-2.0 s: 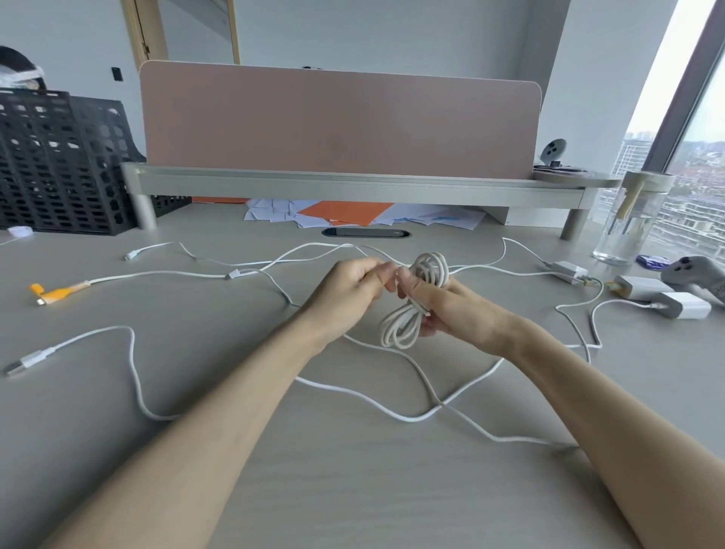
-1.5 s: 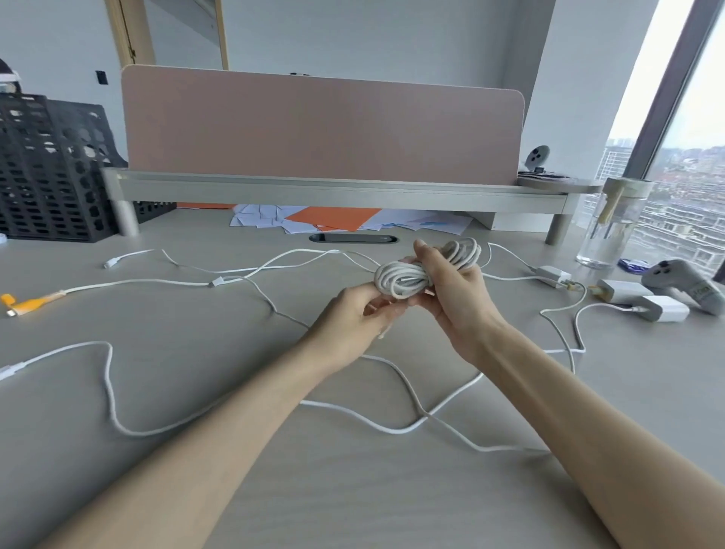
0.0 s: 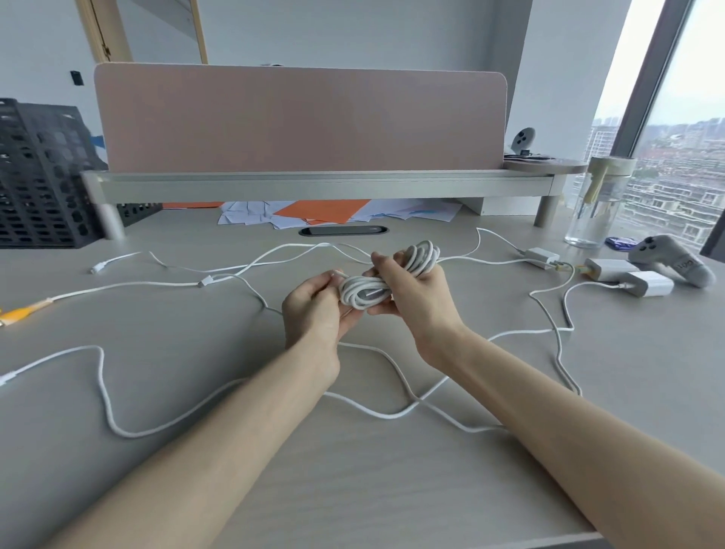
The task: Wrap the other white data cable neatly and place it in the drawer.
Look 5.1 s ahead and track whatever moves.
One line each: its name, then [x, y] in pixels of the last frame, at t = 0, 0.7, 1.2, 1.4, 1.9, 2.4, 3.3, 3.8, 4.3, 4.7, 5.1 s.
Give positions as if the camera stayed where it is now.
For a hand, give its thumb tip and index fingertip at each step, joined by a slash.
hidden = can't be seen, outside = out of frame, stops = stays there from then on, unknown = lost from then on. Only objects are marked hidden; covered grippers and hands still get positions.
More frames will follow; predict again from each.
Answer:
thick white data cable: [389, 275] [416, 266] [398, 268] [392, 267] [390, 270] [391, 286] [398, 275] [392, 278] [391, 277] [397, 273] [396, 268]
left hand: [346, 279]/[347, 274] [379, 270]/[382, 264] [369, 286]/[360, 265] [369, 285]/[352, 264] [367, 289]/[351, 266] [372, 310]/[357, 273] [369, 297]/[360, 259] [368, 309]/[364, 261] [365, 311]/[368, 248] [357, 302]/[368, 263] [378, 292]/[365, 277]
right hand: [375, 258]/[374, 277] [400, 255]/[403, 270] [390, 262]/[394, 277] [369, 257]/[374, 278] [367, 266]/[379, 281] [370, 278]/[376, 293] [368, 274]/[374, 285] [367, 271]/[367, 286] [368, 263]/[358, 277] [380, 254]/[379, 267] [379, 252]/[380, 266]

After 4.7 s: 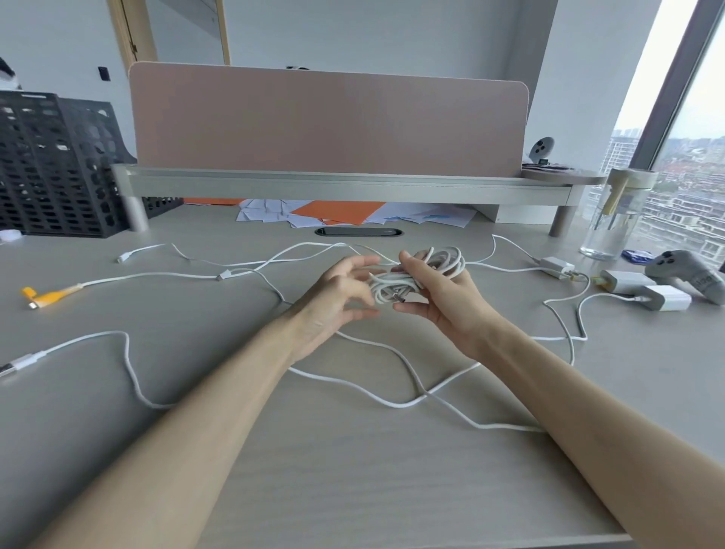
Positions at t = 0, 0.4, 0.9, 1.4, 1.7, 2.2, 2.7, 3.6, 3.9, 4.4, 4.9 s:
thick white data cable: [416, 275] [414, 270] [425, 276] [414, 272] [400, 263] [395, 269] [607, 288] outside outside outside outside
left hand: [376, 301]/[387, 264] [396, 292]/[383, 277] [357, 299]/[367, 273] [400, 287]/[398, 281] [372, 271]/[386, 274] [376, 270]/[382, 268] [598, 303]/[579, 274] outside outside outside outside
right hand: [399, 255]/[398, 268] [398, 253]/[398, 267] [422, 267]/[425, 267] [401, 251]/[394, 269] [380, 277]/[385, 252] [419, 242]/[408, 259] [643, 258]/[619, 255] outside outside outside outside

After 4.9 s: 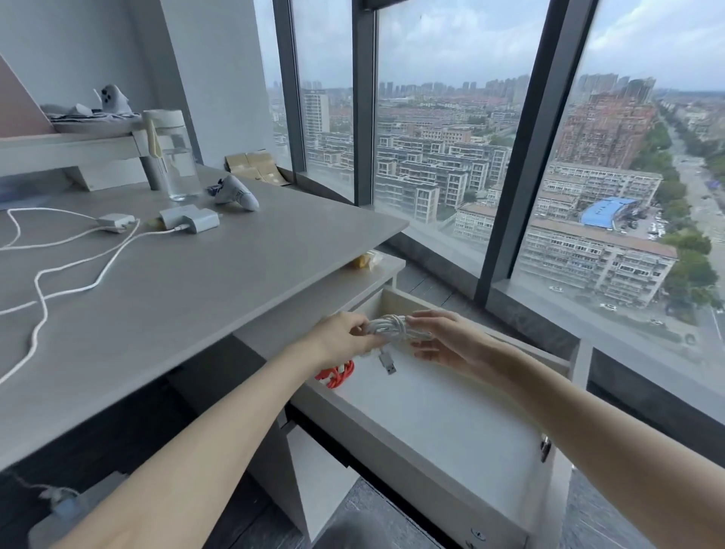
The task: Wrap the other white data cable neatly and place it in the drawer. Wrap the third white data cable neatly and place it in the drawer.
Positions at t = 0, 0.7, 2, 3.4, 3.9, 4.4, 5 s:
thick white data cable: [392, 328] [365, 391] hidden hidden hidden hidden hidden
thin white data cable: [34, 340] hidden [38, 345] outside outside outside outside
left hand: [394, 336]/[373, 343] [355, 409]/[342, 394] outside/[3, 306] outside outside outside outside
right hand: [401, 320]/[398, 320] [373, 398]/[365, 378] [102, 230]/[110, 281] outside outside outside outside

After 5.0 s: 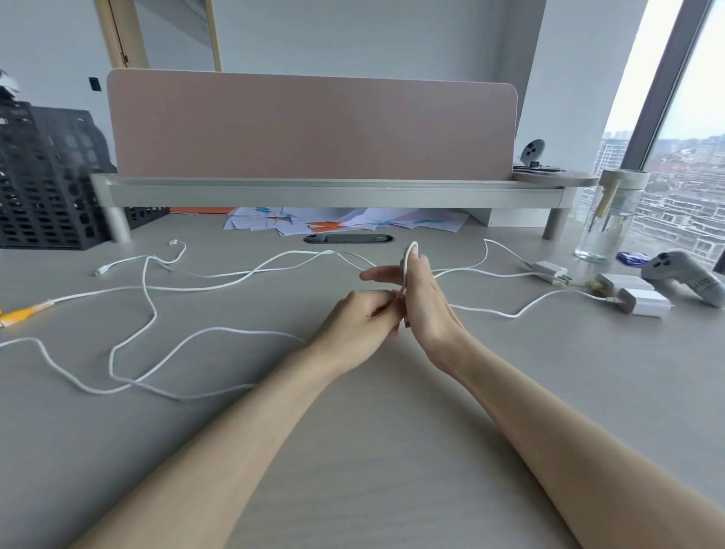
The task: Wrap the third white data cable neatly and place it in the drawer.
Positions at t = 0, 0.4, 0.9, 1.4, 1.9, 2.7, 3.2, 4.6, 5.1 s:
thin white data cable: [252, 386] [230, 390] [213, 390] [199, 393] [177, 397] [230, 282] [259, 297] [380, 315] [399, 280]
left hand: [405, 299]/[393, 329] [387, 287]/[396, 276] [384, 297]/[378, 321] [363, 274]/[368, 296] [348, 299]/[360, 301] [359, 281]/[330, 293] [361, 293]/[375, 294] [361, 277]/[359, 283] [385, 304]/[391, 316]
right hand: [412, 242]/[375, 273] [364, 275]/[363, 281] [390, 256]/[371, 271] [384, 267]/[380, 287] [394, 245]/[370, 244] [375, 285]/[362, 321] [391, 254]/[384, 261] [359, 312]/[352, 341] [411, 239]/[372, 239]

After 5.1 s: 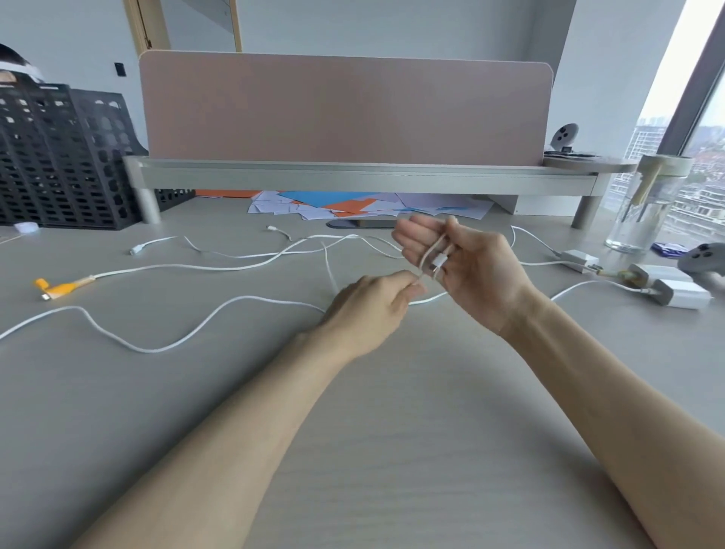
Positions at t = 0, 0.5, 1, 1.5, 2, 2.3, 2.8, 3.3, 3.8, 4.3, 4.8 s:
thin white data cable: [428, 263] [424, 262] [413, 283] [432, 265] [427, 290] [421, 282] [434, 270] [427, 304] [421, 282] [420, 279] [410, 277]
left hand: [412, 287]/[418, 299] [428, 282]/[409, 291] [391, 254]/[392, 274] [421, 282]/[408, 293] [381, 250]/[378, 263] [379, 265]/[390, 279] [419, 275]/[402, 282] [386, 267]/[389, 277] [411, 254]/[406, 288] [418, 262]/[415, 279] [392, 253]/[393, 270]
right hand: [442, 222]/[403, 221] [407, 251]/[398, 282] [417, 228]/[396, 277] [453, 212]/[393, 263] [430, 213]/[403, 300] [410, 233]/[393, 277] [423, 261]/[400, 266] [396, 289]/[412, 307] [425, 251]/[463, 268] [424, 246]/[462, 265] [409, 258]/[402, 274]

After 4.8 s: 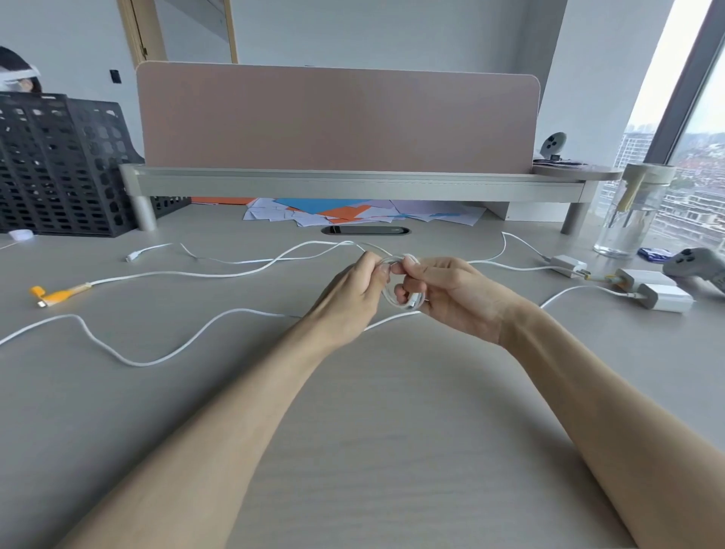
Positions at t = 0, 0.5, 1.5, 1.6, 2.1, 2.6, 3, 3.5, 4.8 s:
thin white data cable: [402, 283] [390, 282] [391, 283] [395, 281] [400, 283] [392, 285] [388, 286] [384, 276] [330, 254]
left hand: [385, 260]/[386, 276] [375, 261]/[367, 281] [373, 265]/[388, 276] [375, 261]/[389, 272] [403, 276]/[395, 276] [385, 279]/[392, 274] [378, 279]/[378, 259] [376, 272]/[380, 255] [315, 258]/[321, 233]
right hand: [401, 264]/[394, 280] [397, 280]/[407, 299] [395, 274]/[406, 296] [400, 273]/[407, 297] [410, 274]/[412, 296] [402, 281]/[408, 298] [396, 280]/[402, 300] [389, 274]/[401, 257] [451, 229]/[451, 244]

